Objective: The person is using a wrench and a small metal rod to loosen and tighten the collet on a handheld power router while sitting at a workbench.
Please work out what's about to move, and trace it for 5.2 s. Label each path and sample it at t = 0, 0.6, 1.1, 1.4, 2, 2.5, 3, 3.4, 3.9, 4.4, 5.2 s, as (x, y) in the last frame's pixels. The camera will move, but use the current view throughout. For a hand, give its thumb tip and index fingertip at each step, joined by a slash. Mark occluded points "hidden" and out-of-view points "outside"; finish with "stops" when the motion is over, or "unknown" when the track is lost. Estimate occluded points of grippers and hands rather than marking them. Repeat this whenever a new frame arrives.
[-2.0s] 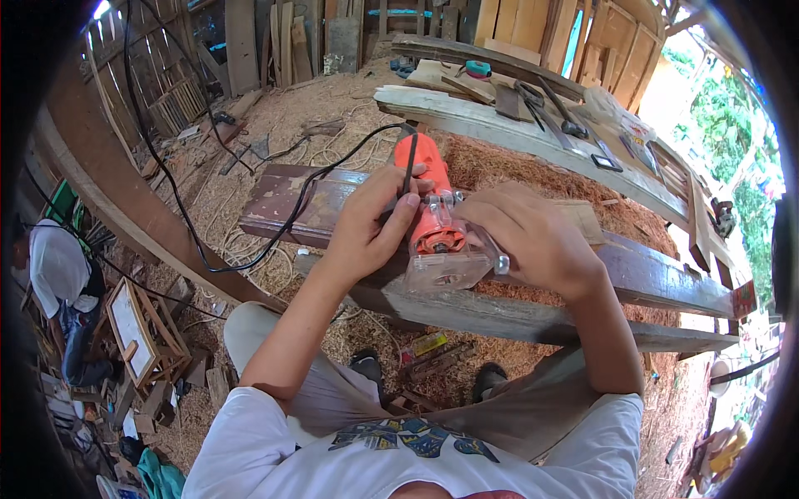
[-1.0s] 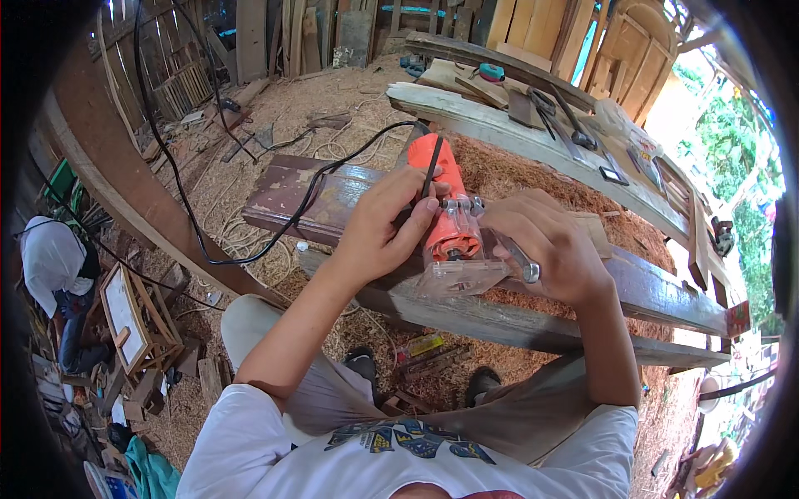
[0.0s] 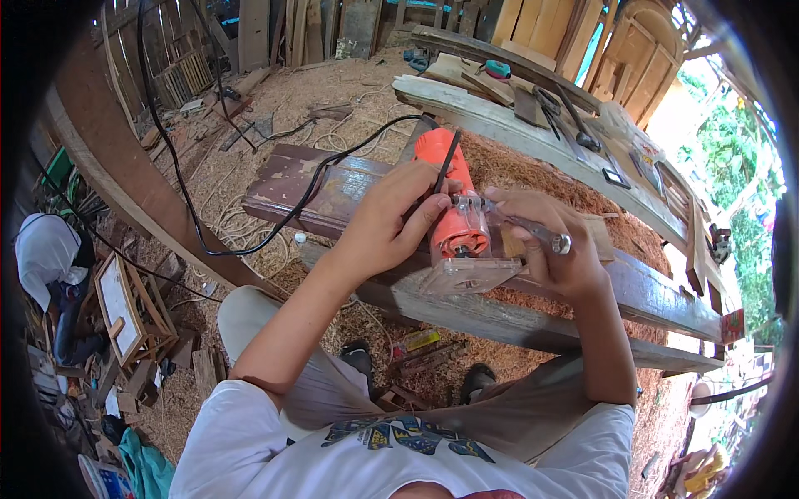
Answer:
silver combination wrench: (524, 225) (529, 193) (526, 224) (522, 229) (519, 214) (520, 203) (518, 193) (515, 168) (522, 171) (533, 215) (519, 267)
right hand: (516, 234)/(505, 206) (519, 208)/(513, 197) (510, 236)/(511, 200) (504, 245)/(507, 203) (506, 222)/(502, 194) (507, 208)/(505, 187) (507, 201)/(499, 190) (501, 176)/(497, 181) (507, 181)/(511, 180) (522, 212)/(529, 198) (504, 254)/(503, 238)

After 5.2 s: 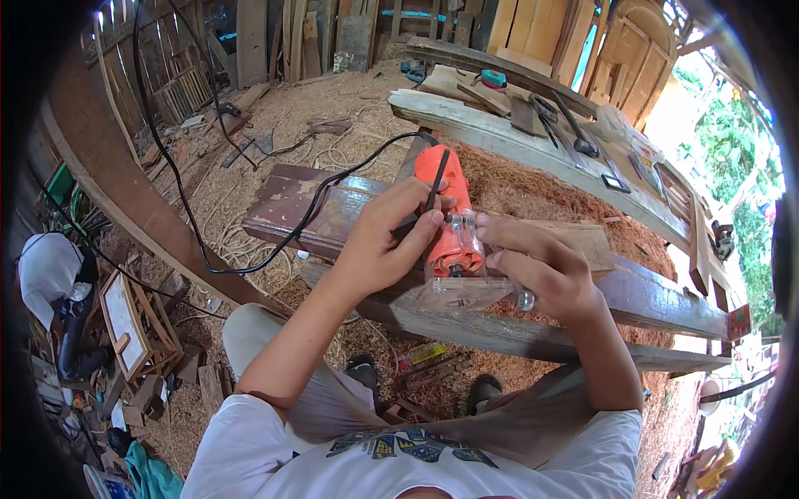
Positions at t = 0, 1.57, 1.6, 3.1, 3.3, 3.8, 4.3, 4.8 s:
silver combination wrench: (516, 282) (513, 291) (513, 293) (517, 237) (515, 229) (514, 200) (516, 195) (513, 185)
right hand: (500, 269)/(498, 254) (501, 279)/(498, 261) (503, 281)/(500, 262) (513, 240)/(514, 227) (512, 233)/(513, 216) (511, 201)/(514, 180) (505, 199)/(499, 190) (498, 193)/(495, 198)

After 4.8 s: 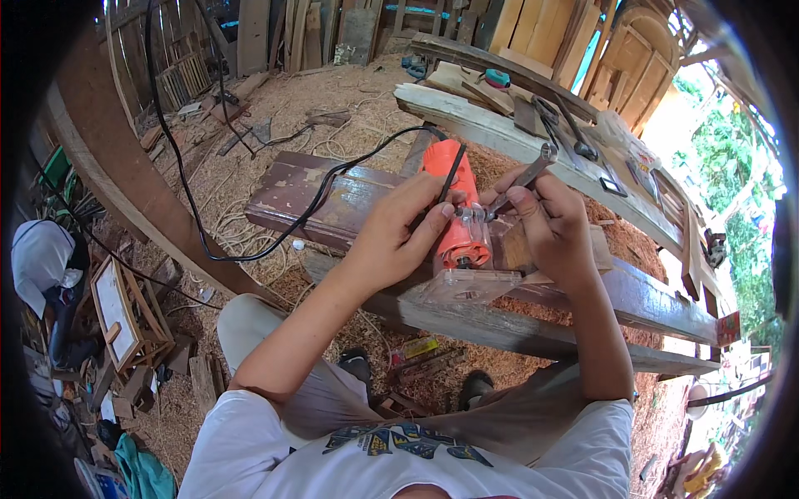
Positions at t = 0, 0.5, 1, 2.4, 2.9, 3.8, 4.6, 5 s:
silver combination wrench: (522, 182) (515, 174) (506, 165) (499, 162) stops
black metal hex key: (452, 173) (453, 174) (452, 172) (439, 181) (438, 205) (440, 210) (435, 204) (448, 208)
left hand: (447, 205)/(446, 201) (445, 207)/(449, 198) (445, 206)/(452, 194) (443, 206)/(450, 181) (425, 205)/(434, 198) (428, 210)/(447, 196) (425, 222)/(446, 214) (449, 214)/(448, 216)
right hand: (507, 189)/(503, 194) (509, 174)/(495, 187) (500, 167)/(492, 184) (490, 170)/(485, 163) stops

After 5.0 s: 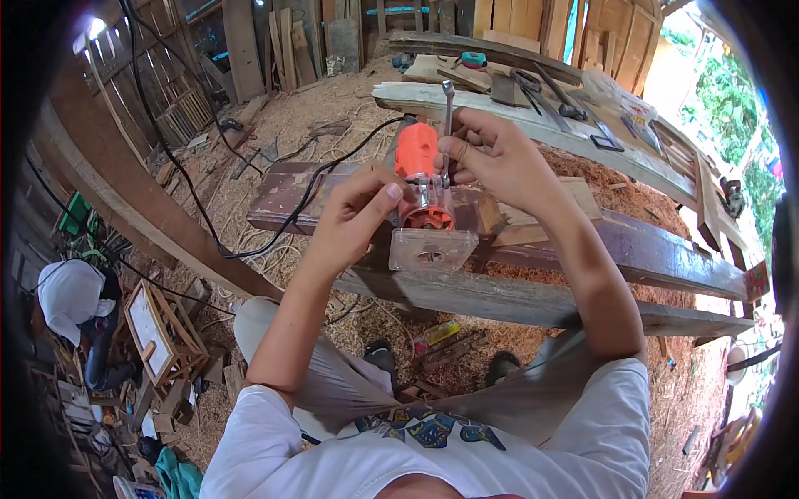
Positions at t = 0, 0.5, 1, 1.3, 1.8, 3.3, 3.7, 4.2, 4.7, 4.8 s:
black metal hex key: (404, 182) (396, 185) (397, 192) (395, 193) (395, 190) (394, 149) stops
left hand: (402, 187)/(410, 190) (396, 190)/(401, 200) (409, 204)/(415, 195) (409, 208)/(417, 195) (405, 203)/(408, 191) (392, 173)/(393, 160) (395, 174)/(396, 160) (396, 171)/(392, 164) stops

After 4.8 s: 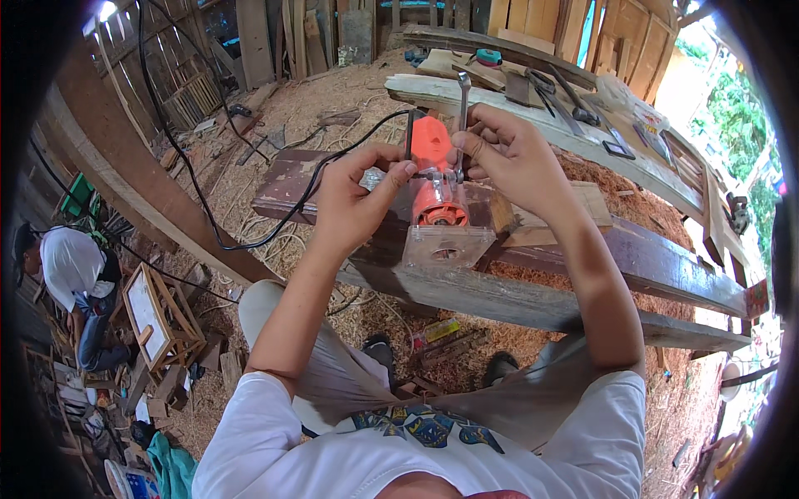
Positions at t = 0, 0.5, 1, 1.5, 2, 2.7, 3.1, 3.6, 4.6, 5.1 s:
black metal hex key: (409, 138) (414, 140) (420, 149) (419, 155) (419, 149) (413, 159) (410, 160) (414, 165) (409, 184) (413, 185)
left hand: (408, 166)/(405, 160) (410, 168)/(406, 158) (412, 170)/(416, 140) (408, 169)/(412, 139) (428, 178)/(426, 130) (414, 252)/(431, 132) (410, 248)/(431, 136) (409, 248)/(430, 146) (419, 248)/(428, 197) (420, 253)/(429, 224)

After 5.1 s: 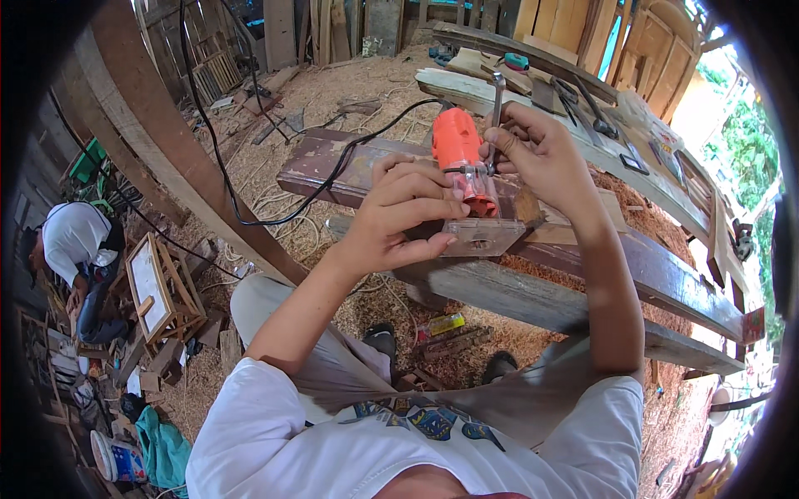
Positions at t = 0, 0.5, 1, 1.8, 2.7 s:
silver combination wrench: (494, 122) (499, 119) (519, 128) (553, 153) (551, 155)
black metal hex key: (449, 172) (447, 166) (418, 132) (445, 136) (511, 151)
left hand: (449, 238)/(462, 211) (434, 214)/(452, 195) (423, 138)/(431, 130) (440, 143)/(451, 137) (493, 146)/(495, 134)
right hand: (488, 128)/(488, 127) (492, 127)/(489, 125) (507, 138)/(504, 135) (541, 152)/(538, 151) (526, 154)/(526, 155)

